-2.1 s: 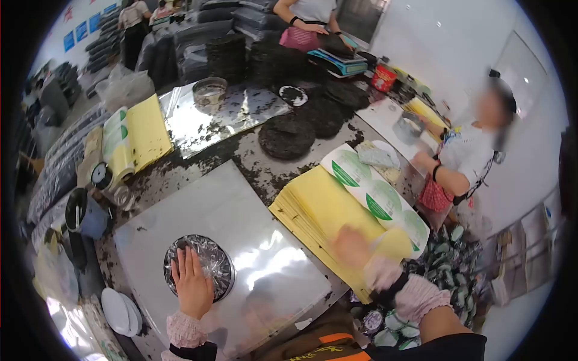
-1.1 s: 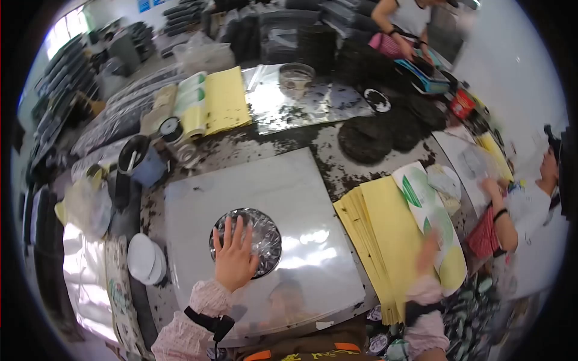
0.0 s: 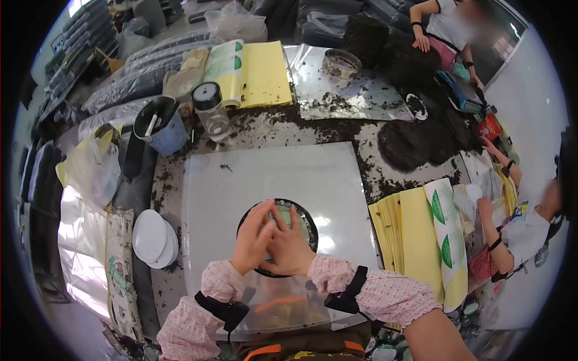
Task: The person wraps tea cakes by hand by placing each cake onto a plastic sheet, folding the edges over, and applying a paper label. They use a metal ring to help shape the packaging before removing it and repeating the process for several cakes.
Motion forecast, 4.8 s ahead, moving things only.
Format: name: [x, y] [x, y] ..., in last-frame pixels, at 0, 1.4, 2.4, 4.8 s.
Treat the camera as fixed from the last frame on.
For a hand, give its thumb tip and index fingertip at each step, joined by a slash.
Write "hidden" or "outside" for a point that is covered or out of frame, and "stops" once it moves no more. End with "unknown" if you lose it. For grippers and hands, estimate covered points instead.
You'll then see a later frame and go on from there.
round metal ring mold: [277, 237] [312, 236] [313, 241] hidden
plastic-wrapped tea cake: [277, 236] [224, 233] hidden hidden
left hand: [266, 222]/[267, 204] [231, 263]/[241, 247] [103, 294]/[120, 273] unknown
right hand: [260, 254]/[256, 225] [345, 247]/[349, 238] [352, 268]/[358, 251] unknown

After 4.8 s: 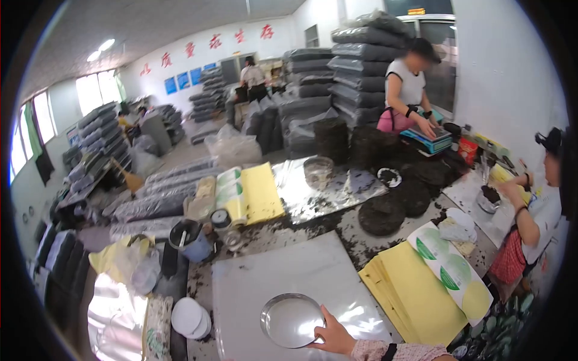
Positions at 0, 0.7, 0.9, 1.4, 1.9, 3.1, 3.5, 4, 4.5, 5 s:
round metal ring mold: hidden [282, 329] [291, 344] [291, 306] stops
clear plastic wrapping sheet: [289, 302] [289, 302] [278, 316] [293, 308] stops
dark round tea cake: [381, 215] [381, 215] [381, 215] [381, 215] [381, 215] [293, 309] [296, 311] [291, 314] [288, 314] hidden
dark round tea cake: hidden hidden hidden hidden hidden [365, 222] [365, 222] [365, 222] [358, 218] [289, 303]

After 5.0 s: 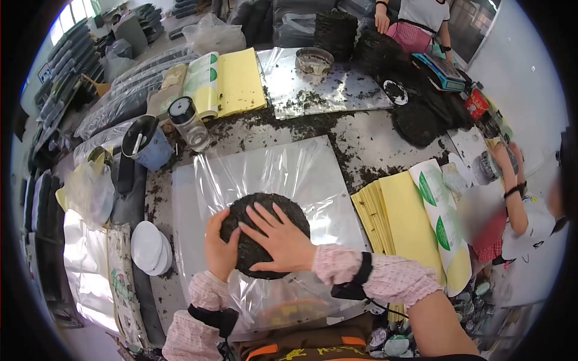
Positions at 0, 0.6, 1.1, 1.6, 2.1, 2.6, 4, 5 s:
clear plastic wrapping sheet: [269, 233] [269, 233] [269, 233] [270, 235] [276, 213] [267, 230] [258, 242] [268, 237]
round green paper label: [448, 230] [448, 230] [448, 230] [448, 230] [448, 230] [448, 230] [450, 228] [268, 240]
left hand: [235, 231]/[227, 211] [274, 245]/[283, 216] [234, 266]/[229, 260] [273, 299]/[265, 284] [269, 261]/[263, 252] [281, 247]/[273, 228] [281, 254]/[274, 224] [288, 262]/[284, 235]
right hand: [255, 264]/[249, 224] [259, 262]/[253, 232] [252, 258]/[246, 227] [329, 236]/[341, 216] [307, 261]/[322, 228] [292, 241]/[286, 229] [429, 234]/[432, 226] [279, 277]/[278, 236]

